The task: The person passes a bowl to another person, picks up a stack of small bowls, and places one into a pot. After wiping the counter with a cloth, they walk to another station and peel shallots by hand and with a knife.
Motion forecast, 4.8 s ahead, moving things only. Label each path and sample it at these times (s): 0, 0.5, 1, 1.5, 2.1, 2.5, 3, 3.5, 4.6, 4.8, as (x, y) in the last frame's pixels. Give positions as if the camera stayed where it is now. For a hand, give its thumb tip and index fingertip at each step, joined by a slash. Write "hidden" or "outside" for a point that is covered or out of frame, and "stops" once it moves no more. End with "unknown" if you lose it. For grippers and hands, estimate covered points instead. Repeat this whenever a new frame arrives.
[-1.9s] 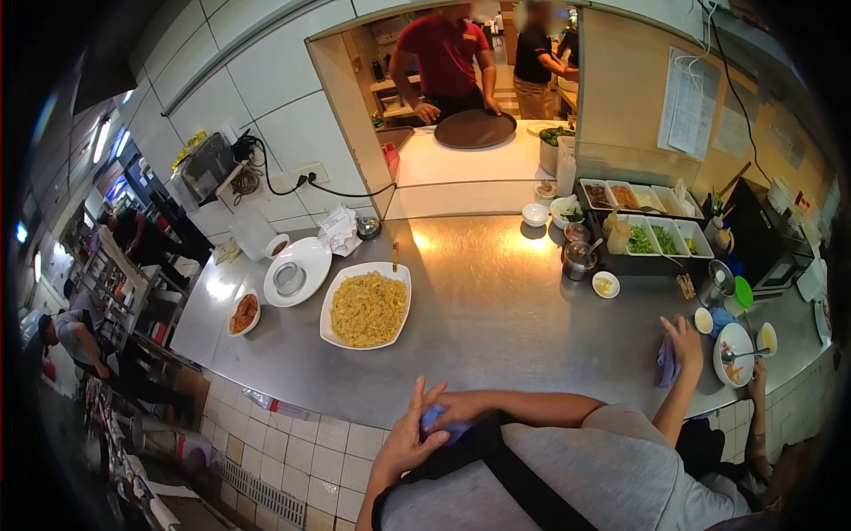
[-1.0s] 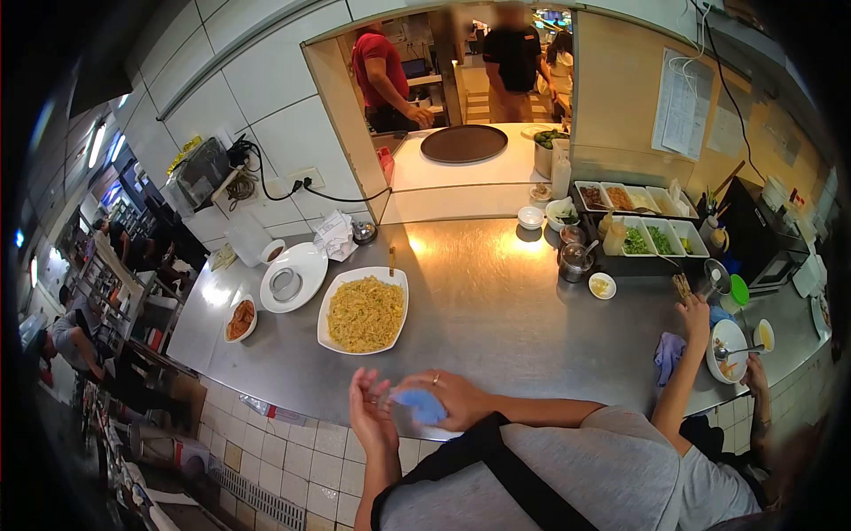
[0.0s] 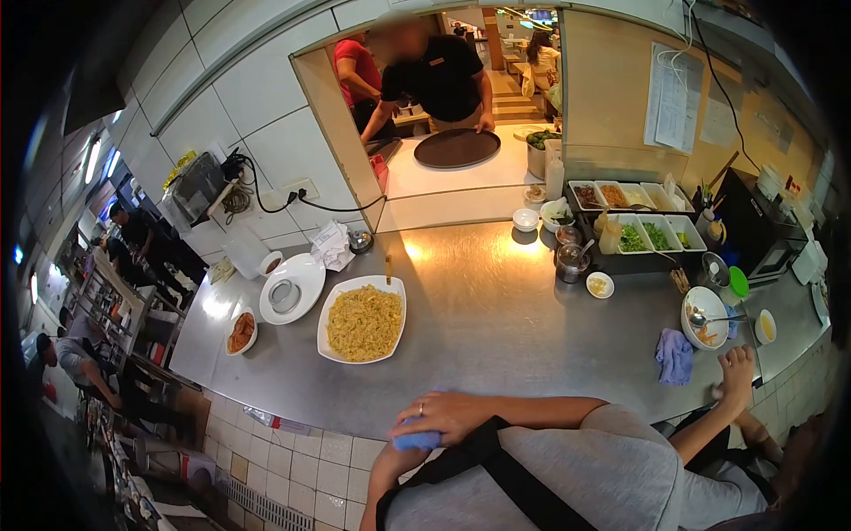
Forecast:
blue-purple cleaning cloth: (418, 439) (451, 395) (447, 415) (452, 396) (423, 415) (425, 433) (420, 456) (436, 460) (488, 417) (492, 412)
left hand: (442, 440)/(440, 427) (438, 440)/(433, 407) (388, 422)/(370, 389) (393, 433)/(381, 407) (405, 425)/(412, 424) (399, 425)/(400, 421) (402, 450)/(407, 440) (364, 449)/(363, 439) (415, 423)/(419, 407) (427, 431)/(426, 409)
right hand: (430, 444)/(395, 433) (440, 389)/(421, 387) (436, 405)/(423, 414) (449, 395)/(440, 378) (432, 406)/(425, 387) (432, 432)/(430, 419) (427, 459)/(431, 443) (511, 450)/(515, 438) (577, 396)/(576, 384) (571, 405)/(579, 395)

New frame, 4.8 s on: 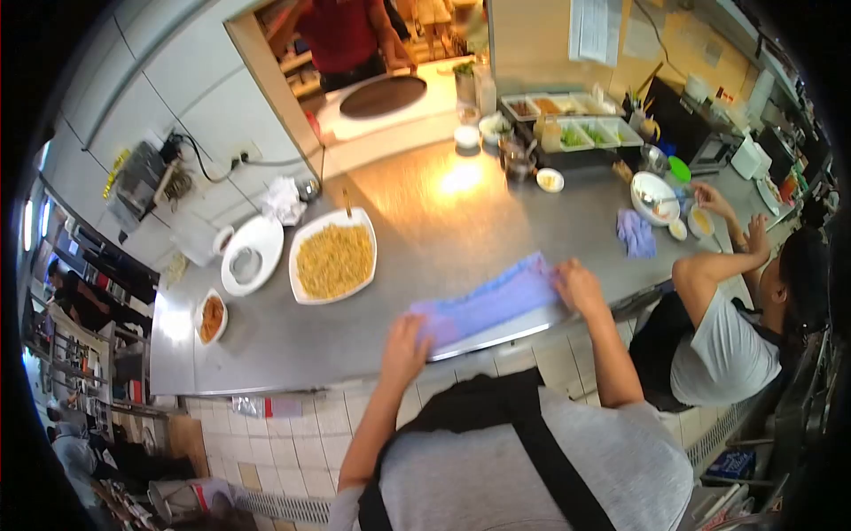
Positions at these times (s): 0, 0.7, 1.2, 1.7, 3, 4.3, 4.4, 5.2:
blue-purple cleaning cloth: (487, 304) (461, 314) (464, 311) (444, 321) (527, 241) (562, 250) stops
left hand: (430, 340)/(423, 318) (426, 337)/(407, 327) (426, 333)/(410, 313) (430, 340)/(416, 316) (351, 346)/(349, 337) (385, 384)/(371, 359) stops
right hand: (556, 282)/(561, 272) (501, 300)/(505, 290) (511, 299)/(524, 293) (455, 338)/(460, 327) (527, 266)/(523, 243) (549, 273)/(557, 251) (549, 269)/(557, 249) (553, 266)/(559, 247)

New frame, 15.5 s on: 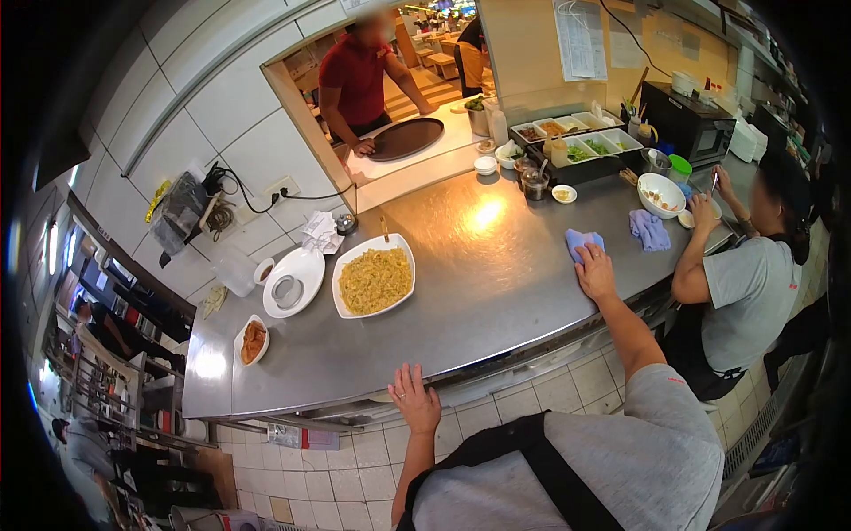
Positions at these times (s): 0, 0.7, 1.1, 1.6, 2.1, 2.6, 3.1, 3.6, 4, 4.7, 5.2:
right hand: (580, 266)/(581, 249) (580, 266)/(580, 249) (579, 266)/(580, 249) (579, 266)/(580, 248) (579, 264)/(580, 248) (583, 256)/(578, 242) (415, 384)/(406, 386) (545, 496)/(543, 502) (617, 527)/outside outside unknown

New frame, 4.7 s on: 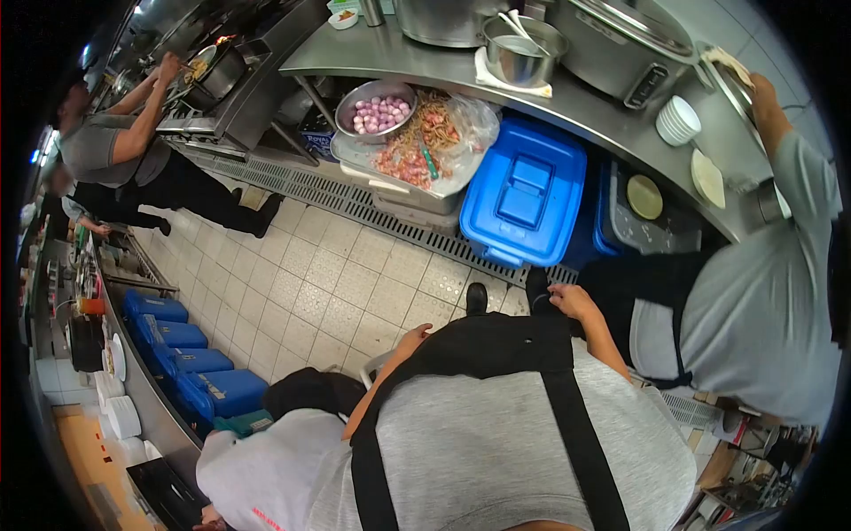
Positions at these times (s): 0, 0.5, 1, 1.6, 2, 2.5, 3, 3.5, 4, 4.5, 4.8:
green-handled paring knife: (428, 158) (428, 158) (428, 153) (449, 145) (449, 141) (431, 161) (439, 171) (437, 163) (435, 156) (433, 147) (431, 137)
left hand: (436, 336)/(429, 325) (402, 218)/(403, 210) (393, 156)/(398, 154) (426, 143)/(426, 141) (418, 143)/(420, 142) (414, 144)/(413, 141) (414, 134)/(418, 132) (405, 126)/(414, 128) (409, 122)/(417, 126) stops
right hand: (551, 299)/(550, 288) (444, 171)/(441, 171) (431, 161)/(438, 155) (441, 149)/(444, 154) (441, 139)/(442, 138) (416, 141)/(418, 140) (428, 153)/(430, 150) (417, 132)/(416, 125) (418, 129)/(417, 121) (425, 128)/(423, 128) (427, 121)/(423, 122)

